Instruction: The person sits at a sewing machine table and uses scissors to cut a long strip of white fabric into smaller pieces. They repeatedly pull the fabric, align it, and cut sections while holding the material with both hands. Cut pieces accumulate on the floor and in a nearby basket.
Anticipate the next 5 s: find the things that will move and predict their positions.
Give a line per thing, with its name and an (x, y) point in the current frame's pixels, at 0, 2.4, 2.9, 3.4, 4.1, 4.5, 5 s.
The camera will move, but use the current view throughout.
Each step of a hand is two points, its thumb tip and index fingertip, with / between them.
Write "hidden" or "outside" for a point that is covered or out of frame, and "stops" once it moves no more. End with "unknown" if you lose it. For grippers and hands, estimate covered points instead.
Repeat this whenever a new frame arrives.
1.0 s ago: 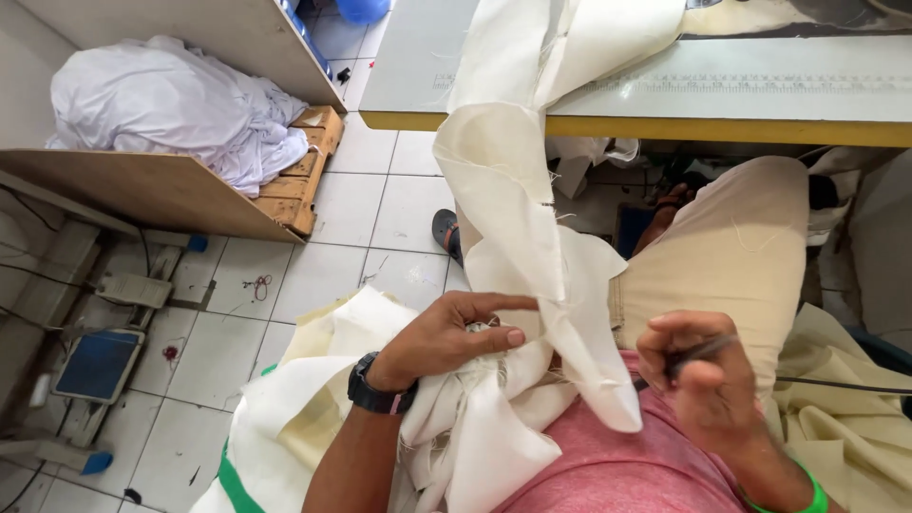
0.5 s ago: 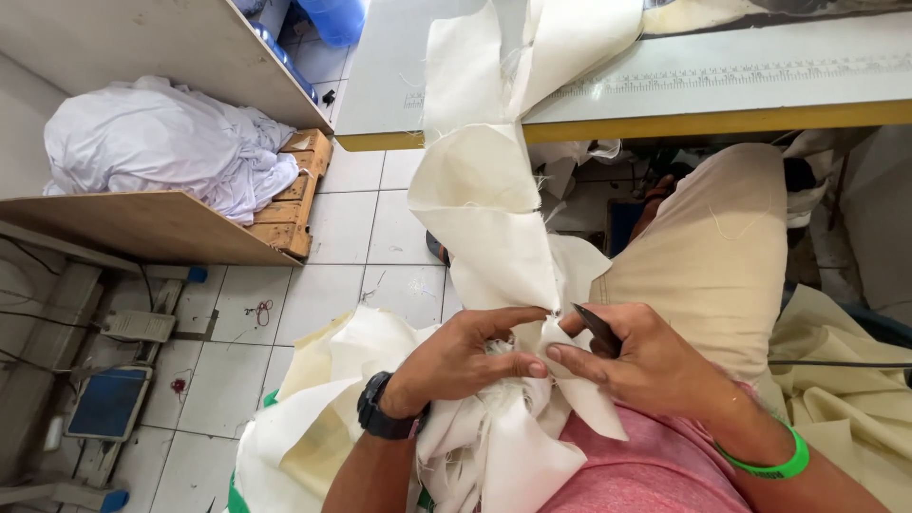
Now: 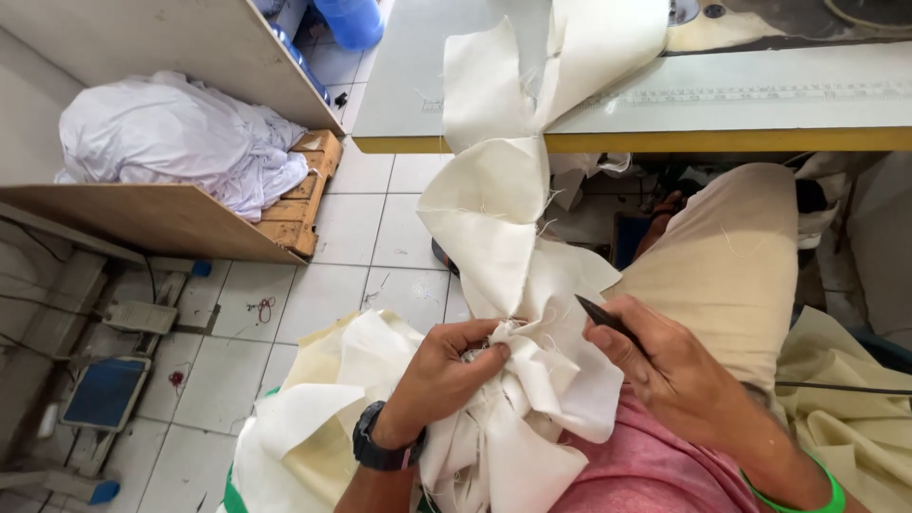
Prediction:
black scissors: (621, 328) hidden hidden hidden (748, 334) (756, 340) (717, 330)
long white fabric strip: (487, 192) (501, 216) stops
bundle of white fabric pieces: (513, 413) hidden outside (347, 468) (338, 433) (362, 418) (269, 427)

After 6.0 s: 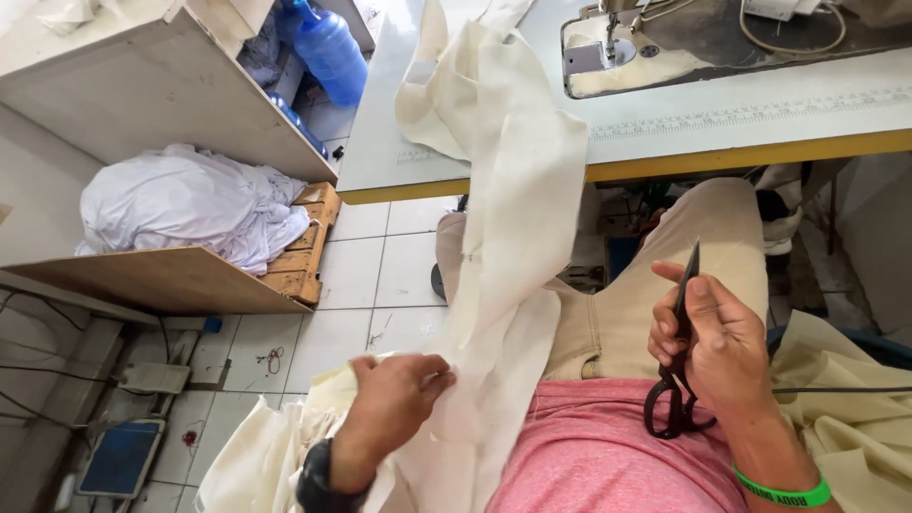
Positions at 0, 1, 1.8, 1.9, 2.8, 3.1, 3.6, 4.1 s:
black scissors: (680, 349) (637, 388) (623, 338) (657, 335) (601, 348) (645, 341) (598, 314) (592, 303)
long white fabric strip: (513, 214) (536, 243) (449, 236) (453, 230) (454, 206) (460, 210) (464, 209) (468, 205)
left hand: (448, 372)/(446, 383) (510, 390)/(524, 329) outside outside/(414, 498) (482, 314)/(454, 298) (513, 329)/(493, 327) (492, 307)/(465, 296) (526, 327)/(500, 254)
right hand: (694, 280)/(659, 275) (538, 376)/(537, 335) (572, 329)/(589, 335) (577, 319)/(598, 331) (529, 343)/(526, 334) (564, 323)/(571, 307) (526, 313)/(524, 298) (525, 299)/(525, 283)

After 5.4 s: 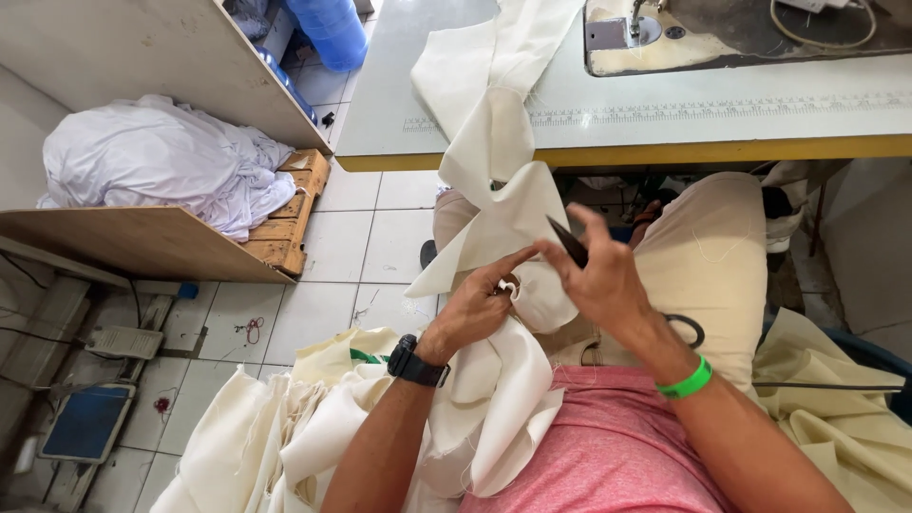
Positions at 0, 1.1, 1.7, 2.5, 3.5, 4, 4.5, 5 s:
black scissors: (620, 285) (633, 432) (627, 423) (648, 364) (643, 298) (619, 325) (631, 432) (613, 423)
long white fabric strip: (492, 178) (535, 185) (515, 189) (516, 198) (482, 173) (492, 197) (505, 187) (480, 177)
bundle of white fabric pieces: (492, 399) (462, 439) (478, 446) (489, 453) (454, 430) (452, 421) (470, 416) (474, 423)
left hand: (509, 296)/(540, 249) (519, 360)/(454, 388) (515, 353)/(517, 339) (510, 365)/(510, 301) outside outside (505, 337)/(518, 310) (522, 345)/(487, 348)
right hand: (539, 244)/(570, 214) outside (544, 465)/(543, 418) (565, 347)/(562, 335) (581, 273)/(593, 281) (562, 327)/(573, 334) (565, 461)/(571, 455) (533, 472)/(531, 422)

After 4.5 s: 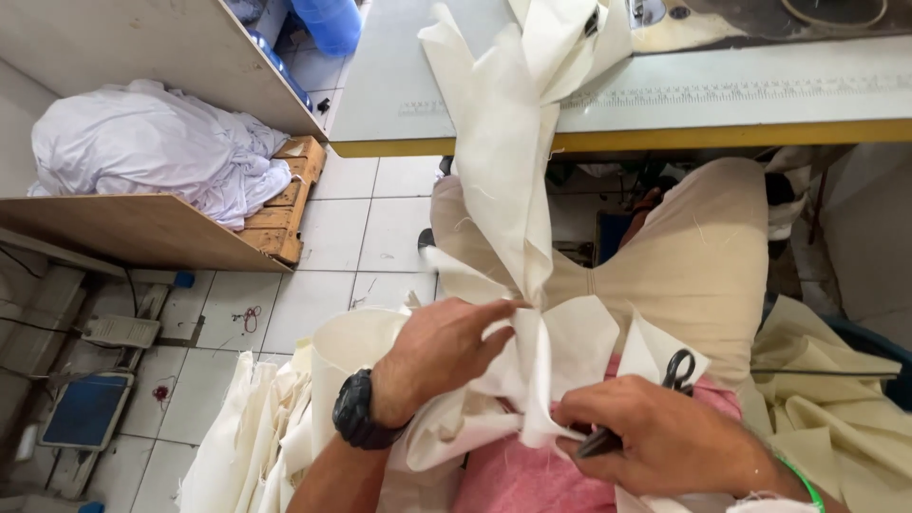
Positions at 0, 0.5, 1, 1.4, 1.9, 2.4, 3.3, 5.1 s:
black scissors: (634, 413) (615, 405) (641, 336) (625, 329) (619, 261) (596, 296) (654, 326) hidden
long white fabric strip: (506, 164) (480, 155) (483, 157) (488, 155) (512, 198) (561, 135) (564, 166) (564, 220)
bundle of white fabric pieces: (470, 399) (475, 408) (487, 415) (486, 414) (486, 419) (481, 401) (517, 400) (535, 331)
left hand: (506, 320)/(519, 292) (524, 327)/(488, 331) (517, 339)/(500, 264) (517, 340)/(508, 272) (545, 426)/(568, 413) (511, 320)/(493, 287) (537, 315)/(538, 322) (620, 405)/(617, 320)
right hand: (567, 443)/(573, 437) (534, 454)/(532, 405) (557, 318)/(558, 305) (541, 306)/(538, 289) (562, 200)/(574, 223) (529, 285)/(537, 283) (598, 312)/(584, 308) unknown

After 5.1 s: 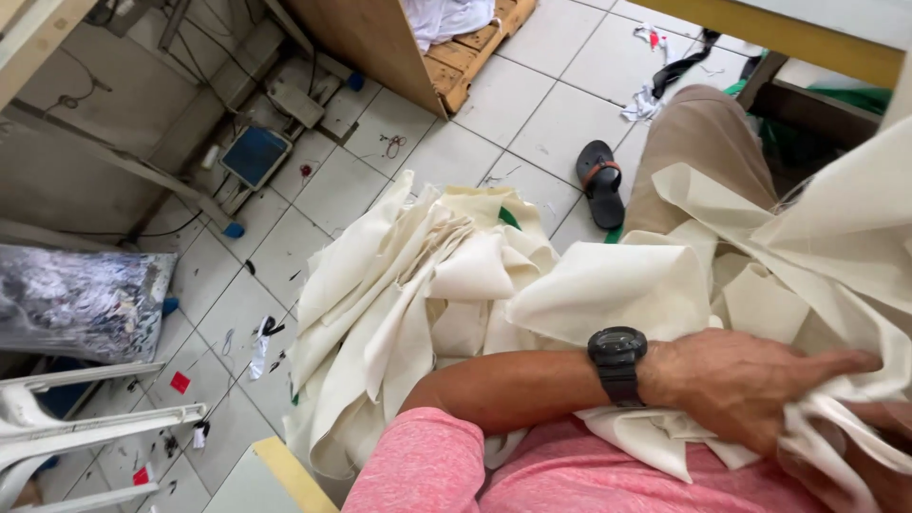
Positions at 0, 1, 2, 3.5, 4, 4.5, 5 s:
black scissors: hidden outside outside outside (873, 506) outside outside
long white fabric strip: (855, 214) outside outside (907, 118) (891, 110) (911, 110) (886, 120)
bundle of white fabric pieces: (712, 313) (397, 300) (453, 256) stops
left hand: (806, 448)/(865, 364) (356, 226)/(365, 219) (716, 290)/(768, 181) (813, 305)/(800, 292) (783, 299)/(786, 300) (802, 288)/(789, 279) (756, 286)/(781, 274)

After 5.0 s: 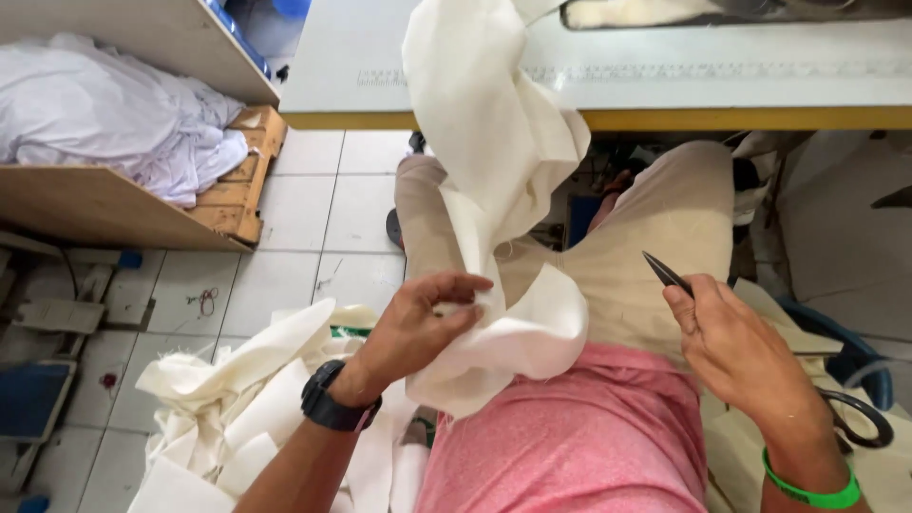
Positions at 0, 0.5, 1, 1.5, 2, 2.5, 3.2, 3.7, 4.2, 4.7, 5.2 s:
black scissors: (755, 349) (665, 363) (647, 376) (642, 373) (672, 343) (601, 353) (588, 379) (630, 391) (645, 415) (651, 419) (643, 412)
long white fabric strip: (492, 157) (492, 171) (492, 166) (493, 161) (475, 170) (479, 205) (480, 220) (473, 216) (473, 222) (487, 222) (490, 219)
left hand: (479, 309)/(494, 288) (503, 339)/(528, 304) (518, 339)/(540, 293) (524, 337)/(538, 286) (413, 383)/(412, 383) outside/(475, 509) (474, 392)/(441, 382) (470, 382)/(474, 351) (461, 398)/(441, 363) (500, 397)/(524, 328) (520, 399)/(541, 330)
right hand: (673, 299)/(688, 310) (597, 358)/(605, 336) (562, 355)/(567, 325) (561, 344)/(548, 311) (606, 321)/(599, 297) (536, 381)/(539, 373) (520, 414)/(522, 362) (551, 398)/(562, 368) (566, 410)/(572, 369) (555, 411)/(561, 377) (563, 391)/(539, 356)

